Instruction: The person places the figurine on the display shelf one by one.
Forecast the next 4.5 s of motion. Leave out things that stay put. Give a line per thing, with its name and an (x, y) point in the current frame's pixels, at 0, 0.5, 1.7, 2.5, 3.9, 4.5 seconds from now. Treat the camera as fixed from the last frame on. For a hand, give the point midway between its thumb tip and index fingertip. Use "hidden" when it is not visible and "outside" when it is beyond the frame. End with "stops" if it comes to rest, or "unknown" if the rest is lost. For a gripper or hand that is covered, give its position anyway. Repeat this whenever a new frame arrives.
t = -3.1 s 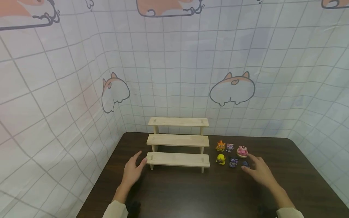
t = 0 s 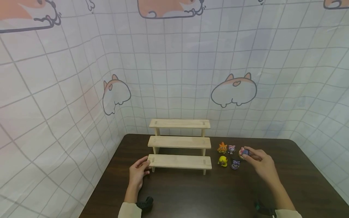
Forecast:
small blue and white figurine: (245, 153) (232, 148) (192, 144) (172, 140) (160, 139) (159, 139)
right hand: (241, 148) (227, 144) (187, 142) (168, 138) (157, 137) (156, 136)

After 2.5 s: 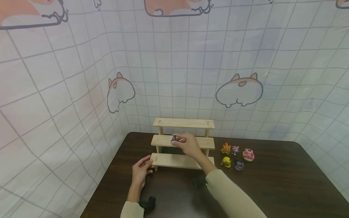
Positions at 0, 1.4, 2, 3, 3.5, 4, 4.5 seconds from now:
small blue and white figurine: (175, 139) (163, 138) stops
right hand: (172, 138) (160, 136) (159, 135) (171, 140) (195, 151) (223, 149) (239, 149)

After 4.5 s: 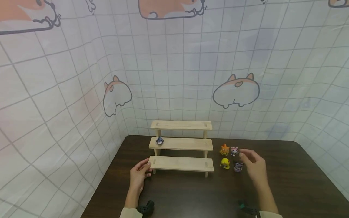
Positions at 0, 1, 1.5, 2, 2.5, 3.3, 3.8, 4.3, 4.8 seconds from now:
purple figurine with black ears: (238, 167) (238, 167) (238, 166) (238, 167) (238, 165) (238, 159) (234, 157) (226, 157) (214, 157)
right hand: (238, 150) (236, 160) (235, 161) (235, 161) (235, 160) (235, 154) (232, 152) (223, 152) (212, 153)

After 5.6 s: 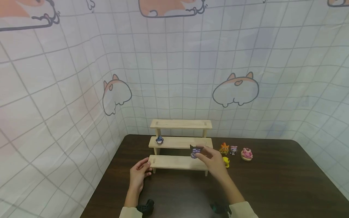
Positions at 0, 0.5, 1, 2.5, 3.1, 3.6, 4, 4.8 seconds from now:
purple figurine with black ears: (195, 152) (186, 139) (182, 138) (178, 139) stops
right hand: (194, 148) (184, 136) (181, 135) (178, 136) (185, 138) (199, 147) (217, 149) (228, 151)

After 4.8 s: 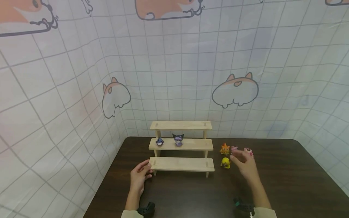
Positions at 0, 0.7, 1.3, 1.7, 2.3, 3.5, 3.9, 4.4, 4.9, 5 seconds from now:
yellow figurine: (226, 162) (225, 162) (226, 162) (226, 163) (226, 162) (224, 155) (219, 153) (210, 153) (203, 148) (202, 147)
right hand: (228, 151) (223, 157) (222, 159) (223, 160) (222, 158) (221, 151) (216, 149) (208, 149) (201, 145) (200, 144)

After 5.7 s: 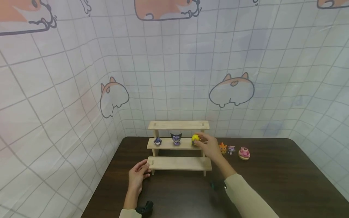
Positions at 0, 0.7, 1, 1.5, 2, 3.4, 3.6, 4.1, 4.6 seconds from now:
right hand: (193, 136) (193, 136) (193, 136) (193, 136) (200, 139) (246, 151) (245, 152) (242, 150) (241, 150)

